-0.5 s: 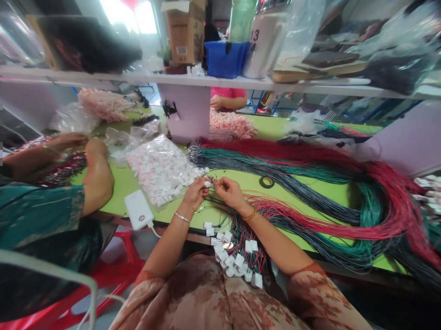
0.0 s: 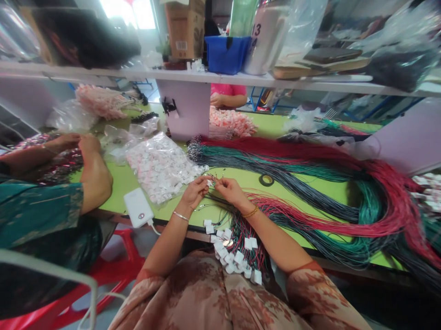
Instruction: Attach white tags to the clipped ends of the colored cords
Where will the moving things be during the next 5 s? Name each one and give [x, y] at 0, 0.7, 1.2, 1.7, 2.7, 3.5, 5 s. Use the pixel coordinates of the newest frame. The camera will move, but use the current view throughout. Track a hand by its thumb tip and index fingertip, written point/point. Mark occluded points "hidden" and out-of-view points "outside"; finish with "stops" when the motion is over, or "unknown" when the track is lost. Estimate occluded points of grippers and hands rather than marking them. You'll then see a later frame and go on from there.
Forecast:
right hand: [215, 186]/[219, 190] [213, 186]/[216, 191] [218, 183]/[217, 184] [214, 185]/[216, 187] [221, 180]/[223, 184] [231, 177]/[230, 179] [215, 187]/[216, 190]

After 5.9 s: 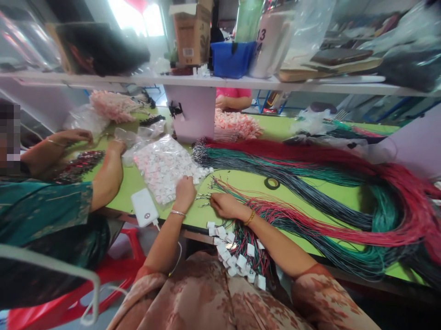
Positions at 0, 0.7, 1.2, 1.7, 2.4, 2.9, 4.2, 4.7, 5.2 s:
small white tag: hidden [208, 176] [214, 184] [216, 185] [211, 190] [213, 191] [217, 187] stops
left hand: [193, 185]/[196, 183] [208, 174]/[206, 174] [214, 183]/[213, 182] [218, 186]/[217, 184] [212, 192]/[212, 193] [215, 192]/[214, 191] [219, 187]/[215, 185] stops
right hand: [214, 204]/[214, 206] [220, 189]/[221, 191] [221, 187]/[222, 189] [219, 189]/[221, 191] [221, 189]/[221, 189] [223, 184]/[223, 185] [220, 189]/[223, 193] [224, 182]/[226, 186] [225, 177]/[225, 178]

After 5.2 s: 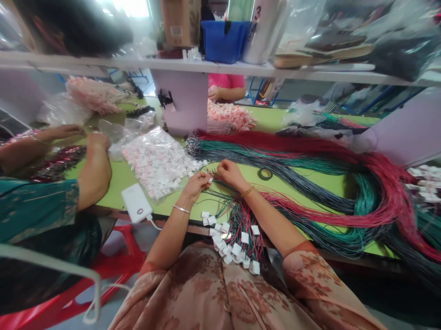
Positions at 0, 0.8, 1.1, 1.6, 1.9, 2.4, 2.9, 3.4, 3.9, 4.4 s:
small white tag: hidden hidden hidden hidden hidden hidden [204, 172] [209, 176] [209, 177] [209, 182]
left hand: [211, 179]/[209, 178] [211, 178]/[209, 178] [214, 180]/[211, 180] [218, 182]/[215, 182] [249, 239]/[250, 239] [190, 178]/[193, 178] [206, 173]/[203, 171] [209, 178]/[210, 171] [209, 179]/[210, 175] [211, 180]/[212, 178]
right hand: [219, 169]/[219, 171] [220, 184]/[220, 185] [218, 183]/[219, 185] [218, 177]/[219, 181] [207, 200]/[206, 200] [210, 183]/[211, 184] [212, 179]/[214, 183] [215, 178]/[218, 182] [215, 179]/[220, 183] [211, 183]/[215, 187]

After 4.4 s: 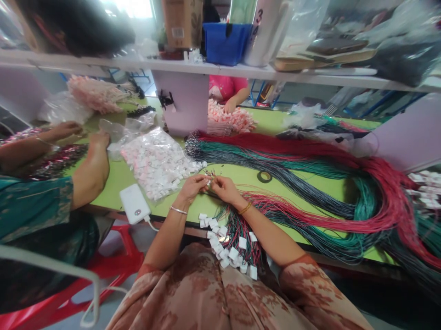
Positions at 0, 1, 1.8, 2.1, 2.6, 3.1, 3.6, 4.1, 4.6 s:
right hand: [210, 185]/[214, 189] [219, 181]/[220, 182] [220, 177]/[220, 177] [217, 181]/[218, 182] [219, 171]/[221, 173] [216, 183]/[216, 184] [216, 186]/[217, 187] [214, 184]/[215, 187] [220, 176]/[221, 178]

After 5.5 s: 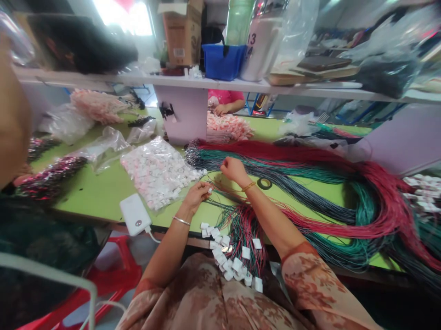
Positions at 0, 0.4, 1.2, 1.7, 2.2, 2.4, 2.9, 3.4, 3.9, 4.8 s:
small white tag: [209, 190] [210, 189] [214, 190] [214, 193] [221, 196] [253, 246] [240, 241] stops
small white tag: hidden hidden hidden hidden hidden hidden hidden [199, 181] [209, 183] [210, 186]
left hand: [212, 188]/[210, 187] [211, 188]/[209, 187] [215, 189]/[213, 188] [218, 191]/[215, 190] [224, 197]/[223, 197] [254, 247]/[252, 243] [186, 188]/[190, 186] [200, 179]/[198, 178] [209, 182]/[207, 181] [211, 184]/[208, 183]
right hand: [223, 167]/[223, 168] [216, 182]/[218, 184] [216, 190]/[222, 195] [216, 192]/[221, 197] [220, 187]/[223, 193] [213, 200]/[215, 201] [216, 197]/[215, 198] [212, 182]/[214, 184] [216, 187]/[218, 191] [216, 187]/[219, 192]

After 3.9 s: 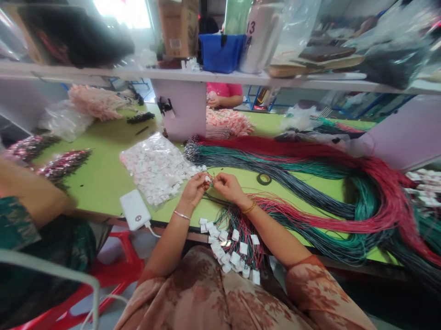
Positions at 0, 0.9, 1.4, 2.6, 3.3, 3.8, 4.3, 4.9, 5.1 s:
left hand: [207, 177]/[206, 177] [210, 180]/[207, 179] [212, 182]/[209, 182] [210, 185]/[208, 185] [208, 181]/[208, 180] [214, 183]/[211, 182] stops
right hand: [214, 183]/[217, 186] [215, 183]/[218, 187] [212, 183]/[217, 189] [223, 177]/[223, 178] [215, 184]/[218, 189] [215, 187]/[220, 192] [222, 177]/[223, 182] [220, 178]/[220, 179] [219, 176]/[219, 178]

